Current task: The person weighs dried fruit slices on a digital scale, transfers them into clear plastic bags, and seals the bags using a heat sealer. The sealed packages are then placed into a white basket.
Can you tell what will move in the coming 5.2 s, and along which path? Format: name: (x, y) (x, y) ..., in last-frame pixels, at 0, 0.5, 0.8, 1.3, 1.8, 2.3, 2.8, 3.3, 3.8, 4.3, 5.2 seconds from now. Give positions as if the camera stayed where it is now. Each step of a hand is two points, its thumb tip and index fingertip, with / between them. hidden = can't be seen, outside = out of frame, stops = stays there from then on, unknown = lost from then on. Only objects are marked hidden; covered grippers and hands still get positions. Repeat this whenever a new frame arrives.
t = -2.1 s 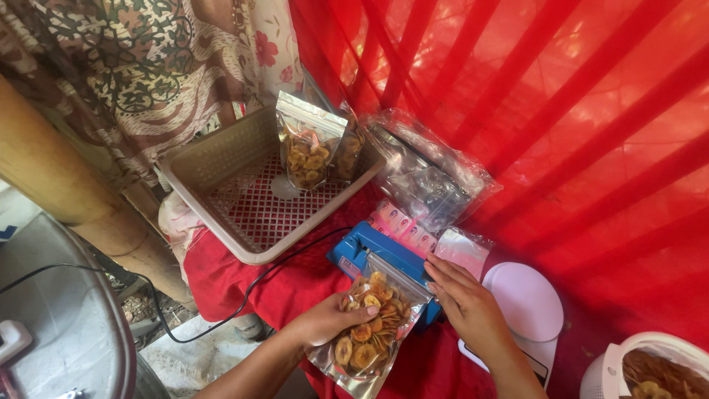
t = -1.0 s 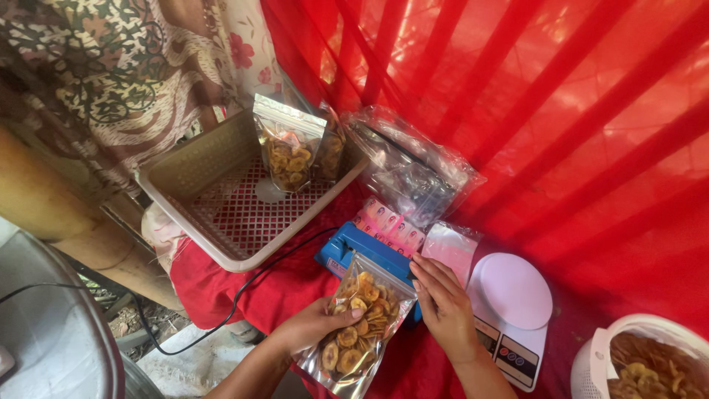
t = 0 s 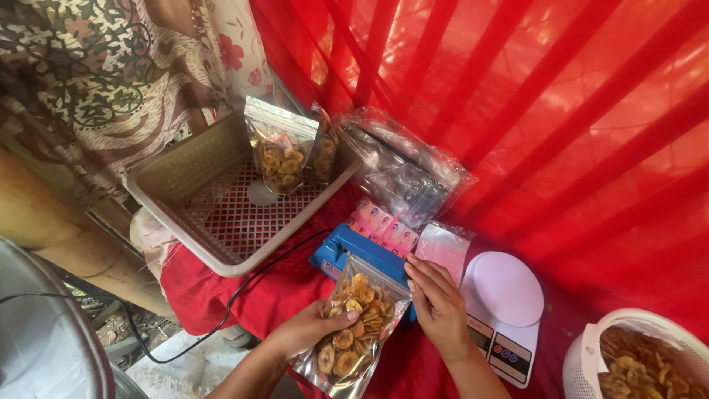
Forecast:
silver zip pouch of banana chips: (353, 327) (355, 330) (365, 338) (368, 340) (264, 161) (291, 169) (301, 166) stops
small clear plastic bag: (442, 248) (442, 248) (442, 248) (442, 248) (442, 248) (442, 248) (442, 248) (442, 248) (452, 249) (454, 248) (585, 257)
left hand: (356, 312)/(366, 315) (356, 313)/(367, 319) (366, 337)/(376, 336) (359, 354)/(371, 329) (261, 169)/(265, 148) (292, 200)/(260, 167) (287, 187)/(272, 156) (409, 313)/(418, 290) (450, 304)/(448, 297) (443, 280)/(441, 275) (550, 257)/(546, 266)
right hand: (408, 283)/(406, 263) (409, 286)/(406, 267) (407, 271)/(401, 250) (413, 318)/(416, 305) (456, 305)/(459, 274) (470, 313)/(470, 293) (460, 306)/(461, 299) (449, 293)/(450, 270) (461, 291)/(459, 284) (455, 290)/(455, 282) (645, 287)/(662, 286)

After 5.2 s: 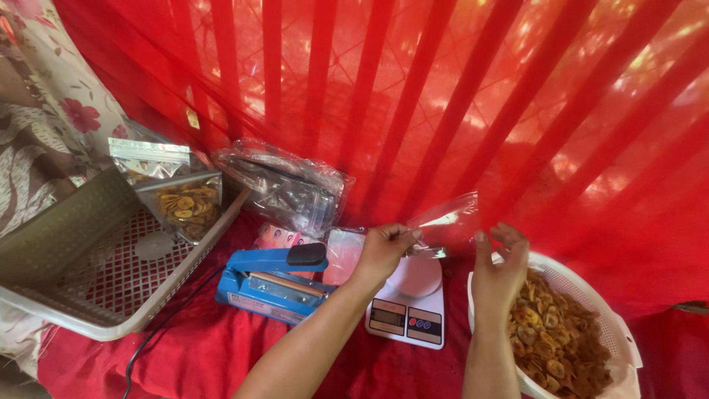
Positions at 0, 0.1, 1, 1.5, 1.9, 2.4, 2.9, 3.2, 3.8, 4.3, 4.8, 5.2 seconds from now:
small clear plastic bag: (445, 225) (446, 225) (463, 249) (460, 258) (453, 259) (453, 264) (450, 269) (453, 261) (459, 285) (457, 270) (459, 285) (456, 270)
left hand: (418, 232)/(419, 241) (422, 230)/(422, 239) (446, 250)/(451, 248) (446, 256)/(460, 249) (437, 261)/(455, 245) (439, 264)/(454, 253) (459, 274)/(451, 268) (443, 270)/(449, 256) (465, 292)/(464, 281) (445, 280)/(457, 257) (460, 294)/(472, 279) (446, 280)/(459, 259)
right hand: (480, 235)/(491, 230) (466, 240)/(478, 238) (479, 253)/(473, 241) (510, 297)/(507, 288) (538, 307)/(537, 301) (531, 315)/(535, 312) (466, 271)/(466, 263) (516, 290)/(518, 282) (492, 289)/(492, 280) (531, 316)/(538, 305) (491, 286)/(491, 279) (517, 336)/(525, 333)

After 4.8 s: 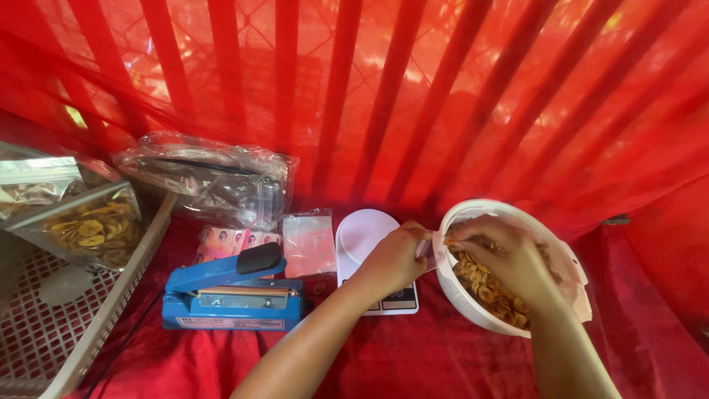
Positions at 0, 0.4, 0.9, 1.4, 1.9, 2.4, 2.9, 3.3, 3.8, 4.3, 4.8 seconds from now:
small clear plastic bag: (425, 252) (420, 237) (424, 247) (424, 248) (423, 245) (424, 248) (422, 239) (421, 243) (416, 235) (417, 245) (415, 238)
dried banana slice: hidden hidden hidden hidden hidden hidden hidden hidden hidden (437, 237) (413, 246)
left hand: (429, 260)/(437, 242) (412, 249)/(420, 225) (427, 259)/(436, 240) (424, 254)/(436, 236) (419, 253)/(430, 234) (424, 257)/(431, 239) (414, 249)/(422, 226) (419, 253)/(425, 233) (404, 247)/(412, 223) (413, 253)/(418, 236) (408, 248)/(414, 234)
right hand: (458, 246)/(456, 239) (486, 285)/(491, 279) (499, 257)/(497, 251) (496, 251)/(492, 245) (518, 240)/(513, 235) (456, 243)/(451, 230) (489, 261)/(482, 250) (457, 240)/(446, 226) (490, 274)/(487, 262) (449, 242)/(441, 230) (444, 237)/(433, 223)

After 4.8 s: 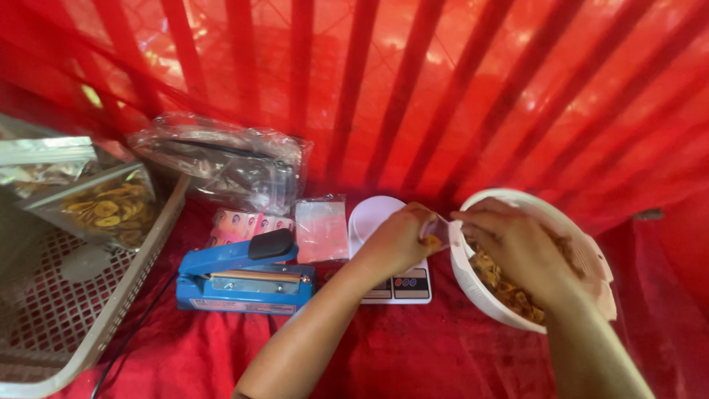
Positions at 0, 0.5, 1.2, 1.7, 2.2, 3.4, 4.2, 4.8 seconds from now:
small clear plastic bag: (434, 233) (436, 233) (438, 247) (431, 234) (435, 235) (434, 237) (432, 233) (433, 232)
left hand: (427, 243)/(434, 228) (422, 241)/(430, 215) (427, 256)/(440, 240) (419, 242)/(428, 215) (425, 243)/(433, 217) (425, 245)/(433, 222) (423, 242)/(429, 216) (420, 241)/(428, 212)
right hand: (466, 233)/(456, 218) (517, 297)/(510, 281) (477, 244)/(470, 232) (525, 255)/(522, 239) (515, 258)/(519, 245) (526, 224)/(518, 214) (509, 242)/(488, 219) (532, 239)/(522, 226)

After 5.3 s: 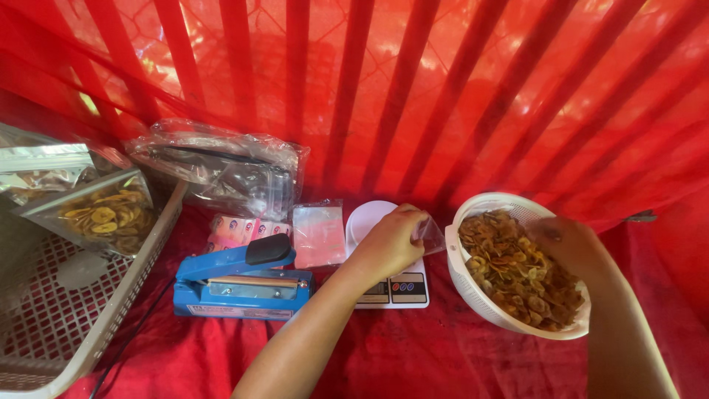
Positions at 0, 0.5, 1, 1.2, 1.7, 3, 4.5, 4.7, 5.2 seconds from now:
left hand: (418, 243)/(427, 217) (423, 248)/(431, 227) (424, 252)/(435, 229) (419, 248)/(429, 221) (428, 257)/(433, 240) (428, 253)/(437, 232) (417, 244)/(424, 217) stops
right hand: (532, 235)/(531, 225) (515, 239)/(515, 234) (514, 253)/(508, 243) (524, 281)/(533, 274) (522, 250)/(524, 242) (527, 239)/(518, 232) (503, 258)/(494, 243) (514, 253)/(507, 240) (527, 265)/(516, 248)

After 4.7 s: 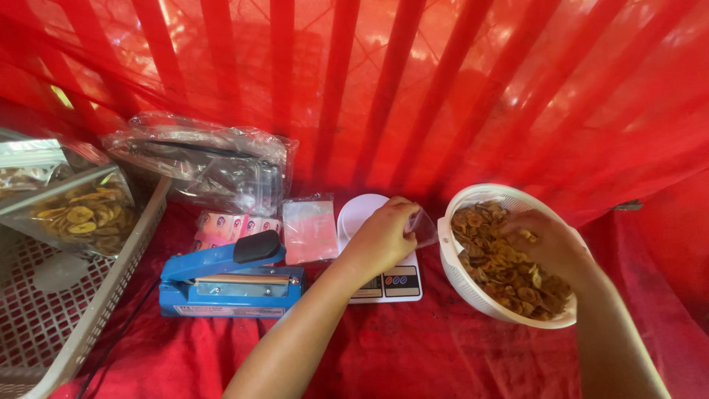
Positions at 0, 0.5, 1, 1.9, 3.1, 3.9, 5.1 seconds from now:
left hand: (411, 238)/(417, 208) (411, 237)/(417, 207) (414, 241)/(423, 216) (424, 245)/(428, 226) (417, 241)/(427, 220) (411, 230)/(418, 207) (438, 247)/(434, 235)
right hand: (507, 243)/(499, 229) (520, 254)/(509, 237) (474, 233)/(475, 229) (489, 228)/(488, 222) (528, 247)/(526, 242) (510, 230)/(500, 218) (452, 231)/(445, 220)

